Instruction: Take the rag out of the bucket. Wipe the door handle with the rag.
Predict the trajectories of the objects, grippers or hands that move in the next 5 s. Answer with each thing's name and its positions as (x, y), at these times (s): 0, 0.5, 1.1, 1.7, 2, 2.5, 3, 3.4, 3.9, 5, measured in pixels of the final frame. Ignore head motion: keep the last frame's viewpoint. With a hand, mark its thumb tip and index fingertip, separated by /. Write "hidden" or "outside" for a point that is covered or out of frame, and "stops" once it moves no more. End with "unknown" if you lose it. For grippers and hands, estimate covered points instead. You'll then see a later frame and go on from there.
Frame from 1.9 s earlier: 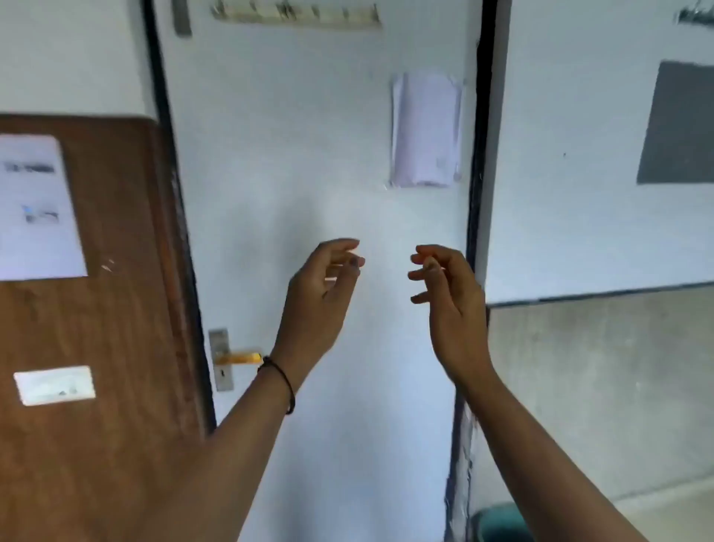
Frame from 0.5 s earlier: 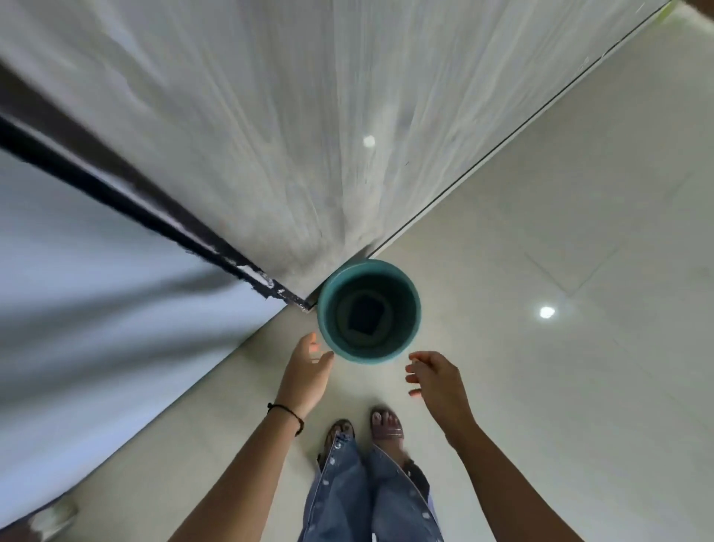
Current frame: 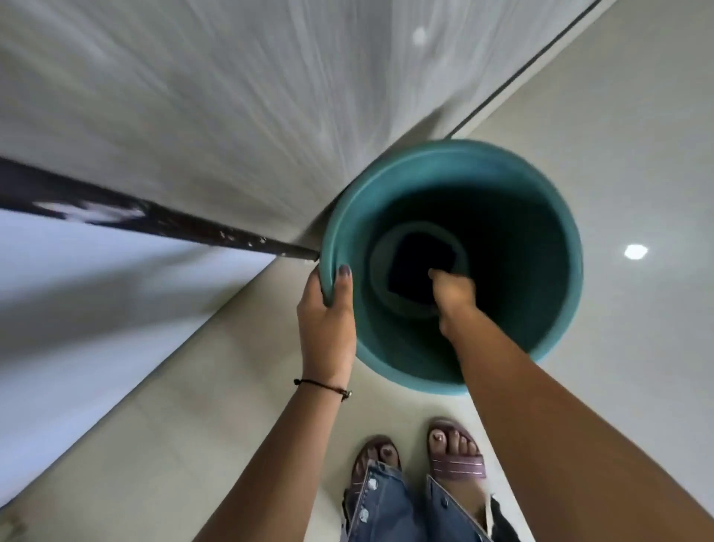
left hand: (340, 267)/(346, 272) (346, 258)/(349, 254) unknown
right hand: (427, 271)/(434, 273) (418, 260)/(423, 264) unknown

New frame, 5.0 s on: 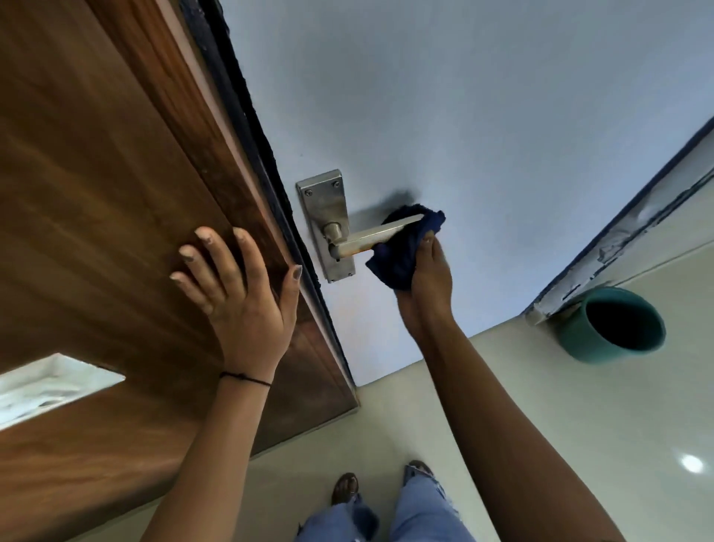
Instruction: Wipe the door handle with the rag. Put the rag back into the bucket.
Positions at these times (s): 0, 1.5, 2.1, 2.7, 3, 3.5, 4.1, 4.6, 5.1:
dark blue rag: (403, 247) (335, 279) (404, 262) (388, 238) (402, 213) (365, 253) (445, 308) outside outside
left hand: (292, 258)/(232, 227) (289, 265)/(237, 230) (292, 265)/(238, 230) (290, 267)/(238, 230) (292, 268)/(240, 231) (291, 271)/(241, 231) (388, 295)/(366, 236) outside outside
right hand: (421, 236)/(404, 228) (345, 263)/(337, 264) (407, 252)/(426, 243) (376, 246)/(402, 221) (402, 218)/(406, 200) (384, 241)/(363, 233) (456, 293)/(450, 280) outside outside

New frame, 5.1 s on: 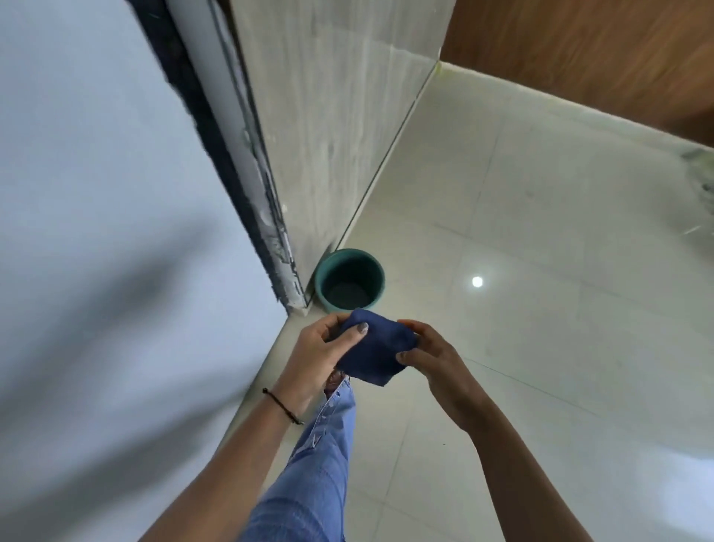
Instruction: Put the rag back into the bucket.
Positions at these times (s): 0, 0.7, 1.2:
dark blue rag: (374, 346) (353, 279) (343, 294)
left hand: (362, 330)/(365, 328) (345, 283)/(342, 279) (337, 297)/(336, 297)
right hand: (398, 358)/(393, 326) (365, 278)/(364, 271) (353, 296)/(353, 292)

